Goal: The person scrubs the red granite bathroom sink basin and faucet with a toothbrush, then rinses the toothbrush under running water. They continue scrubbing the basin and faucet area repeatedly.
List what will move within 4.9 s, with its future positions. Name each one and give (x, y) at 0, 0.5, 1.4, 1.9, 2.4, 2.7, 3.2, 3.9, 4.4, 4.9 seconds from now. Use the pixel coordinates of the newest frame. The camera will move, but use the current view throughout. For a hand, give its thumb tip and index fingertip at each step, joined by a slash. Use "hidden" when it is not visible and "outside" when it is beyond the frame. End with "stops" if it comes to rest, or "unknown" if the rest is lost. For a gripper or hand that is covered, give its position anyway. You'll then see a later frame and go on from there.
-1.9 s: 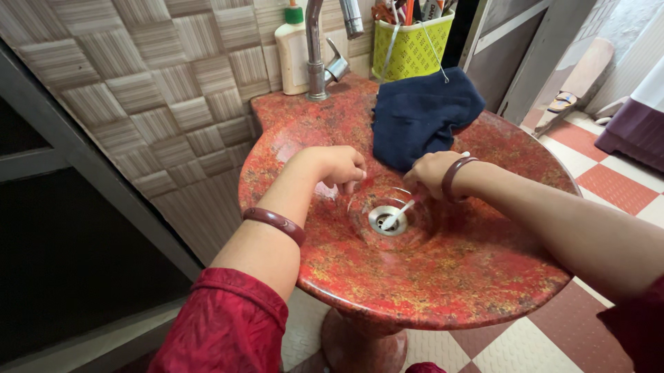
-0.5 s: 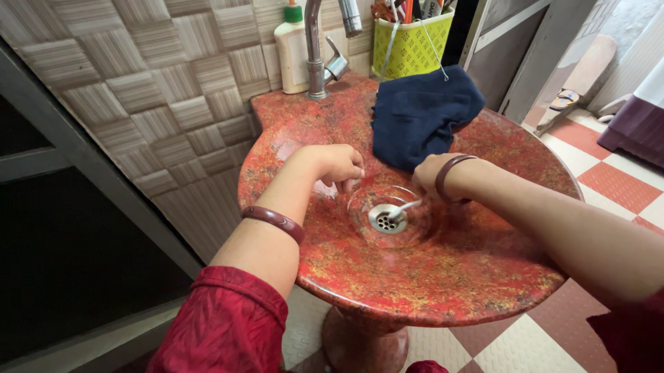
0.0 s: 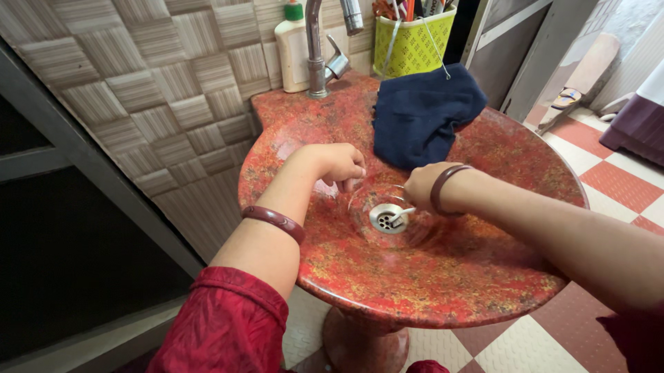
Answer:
pink and white toothbrush: (423, 205) (435, 169) (420, 188) (437, 186) (433, 174) (439, 170) (427, 184) (419, 188) (427, 165) (414, 194)
right hand: (420, 208)/(421, 205) (434, 178)/(432, 176) (426, 183)/(416, 178) (436, 190)/(435, 185) (425, 184)/(421, 179) (433, 179)/(431, 176) (429, 183)/(425, 177) (428, 182)/(416, 183) (422, 175)/(420, 171) (421, 187)/(411, 185)

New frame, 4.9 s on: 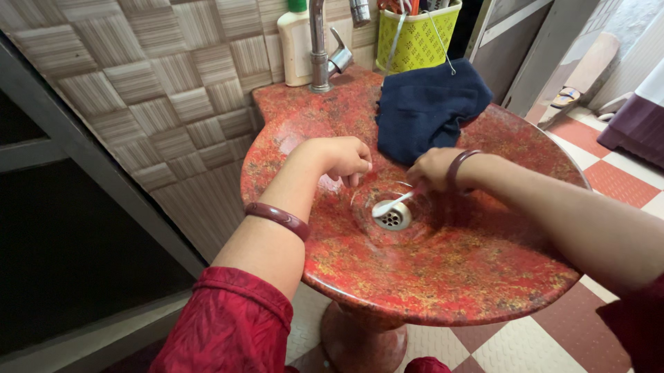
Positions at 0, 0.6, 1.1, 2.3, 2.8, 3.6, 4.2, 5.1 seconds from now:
pink and white toothbrush: (417, 190) (427, 174) (434, 170) (440, 180) (415, 210) (441, 179) (380, 106) (376, 120)
left hand: (367, 166)/(367, 172) (366, 167)/(366, 171) (365, 167)/(365, 171) (364, 167)/(363, 173) (364, 167)/(364, 172) (349, 159)/(354, 162) (316, 123)/(314, 120) (310, 122)/(305, 116)
right hand: (424, 183)/(414, 181) (425, 178)/(416, 176) (435, 176)/(434, 174) (440, 184)/(438, 182) (424, 208)/(421, 209) (442, 181)/(441, 177) (386, 108)/(392, 104) (376, 123)/(380, 126)

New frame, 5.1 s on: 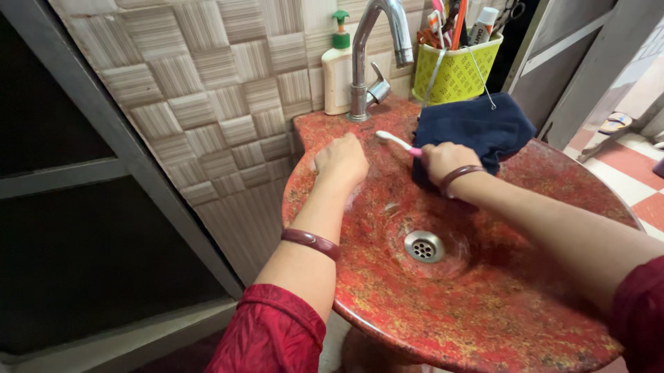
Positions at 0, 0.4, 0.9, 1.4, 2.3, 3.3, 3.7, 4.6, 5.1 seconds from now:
pink and white toothbrush: (419, 153) (411, 160) (381, 160) (346, 151) (367, 178) (361, 172) (351, 161) (346, 154) (370, 191)
left hand: (355, 154)/(350, 147) (384, 181)/(383, 181) (387, 166)/(387, 181) (350, 151)/(346, 156) (367, 178)/(354, 174) (355, 174)/(349, 173) (362, 168)/(351, 168) (358, 165)/(348, 166) (366, 186)/(355, 181)
right hand: (420, 156)/(423, 159) (407, 162)/(418, 167) (390, 177)/(390, 170) (433, 135)/(427, 130) (443, 172)/(435, 164) stops

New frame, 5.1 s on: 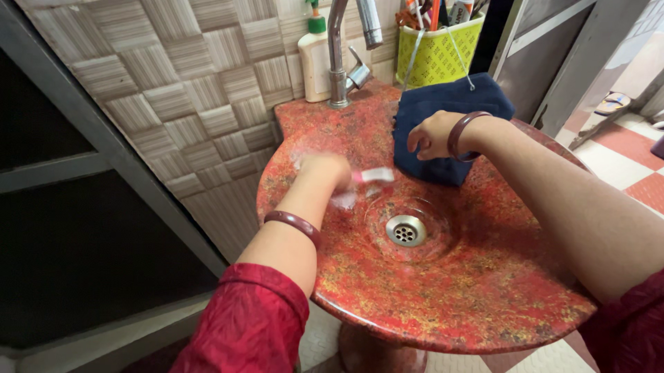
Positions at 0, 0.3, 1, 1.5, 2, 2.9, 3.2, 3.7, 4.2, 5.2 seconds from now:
pink and white toothbrush: (349, 178) (352, 186) (345, 162) (377, 123) (390, 136) (401, 201) (413, 152) (413, 117) (368, 110) (376, 104)
left hand: (345, 173)/(334, 169) (344, 178)/(335, 174) (346, 167)/(337, 167) (370, 149)/(370, 158) (372, 161)/(370, 167) (349, 145)/(346, 153) (335, 131)/(334, 131) (315, 122)/(312, 118) (314, 124)/(309, 116) (320, 115)/(324, 109)
right hand: (422, 159)/(413, 151) (422, 159)/(414, 151) (421, 161)/(413, 152) (364, 140)/(370, 148) (386, 140)/(396, 160) (409, 212)/(415, 215) (410, 166)/(416, 165) (411, 119)/(422, 123) (368, 105)/(378, 108) (386, 103)/(388, 98)

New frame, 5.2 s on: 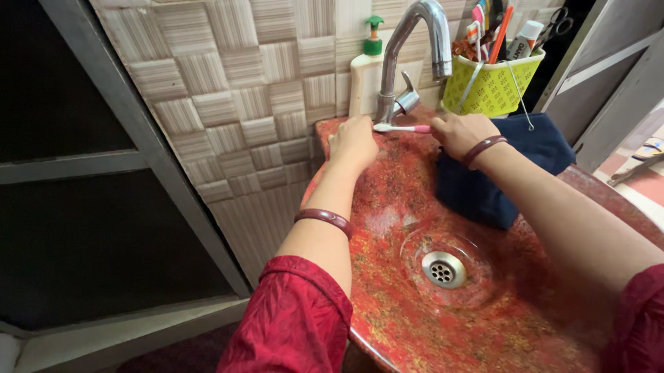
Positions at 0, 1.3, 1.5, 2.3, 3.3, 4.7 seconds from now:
pink and white toothbrush: (424, 130) (441, 122) (433, 122) (427, 126) (423, 123) (421, 94)
left hand: (364, 135)/(370, 129) (371, 140)/(375, 140) (373, 139)/(377, 140) (371, 132)/(375, 120) (369, 128)/(374, 119) (377, 137)/(376, 128)
right hand: (436, 130)/(438, 125) (443, 124)/(460, 125) (438, 125)/(452, 123) (432, 125)/(445, 126) (428, 125)/(438, 126) (422, 100)/(433, 102)

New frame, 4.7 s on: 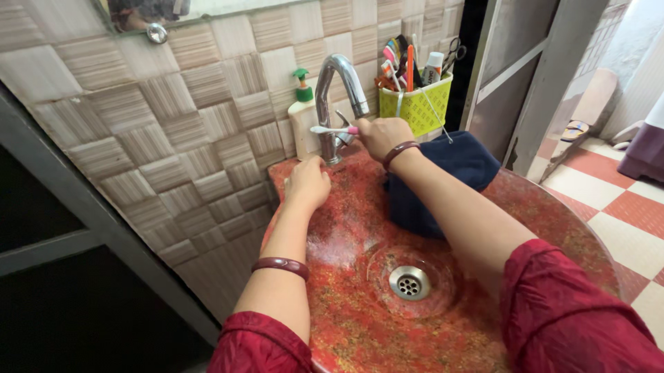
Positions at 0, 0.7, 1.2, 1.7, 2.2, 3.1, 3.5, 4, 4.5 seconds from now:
pink and white toothbrush: (355, 131) (352, 132) (360, 131) (363, 132) (369, 133) (368, 135) (353, 137) (348, 145) (350, 145)
left hand: (323, 174)/(321, 166) (325, 173)/(322, 163) (325, 174)/(321, 162) (327, 173)/(322, 162) (326, 174)/(320, 161) (326, 173)/(320, 159) (328, 172)/(322, 158) (330, 171)/(324, 156) (328, 171)/(316, 150)
right hand: (356, 135)/(366, 136) (356, 138)/(365, 130) (364, 134)/(370, 129) (366, 135)/(374, 132) (372, 137)/(384, 134) (369, 144)/(383, 139) (345, 142)/(356, 142) (344, 141)/(352, 136) (339, 156)/(352, 151)

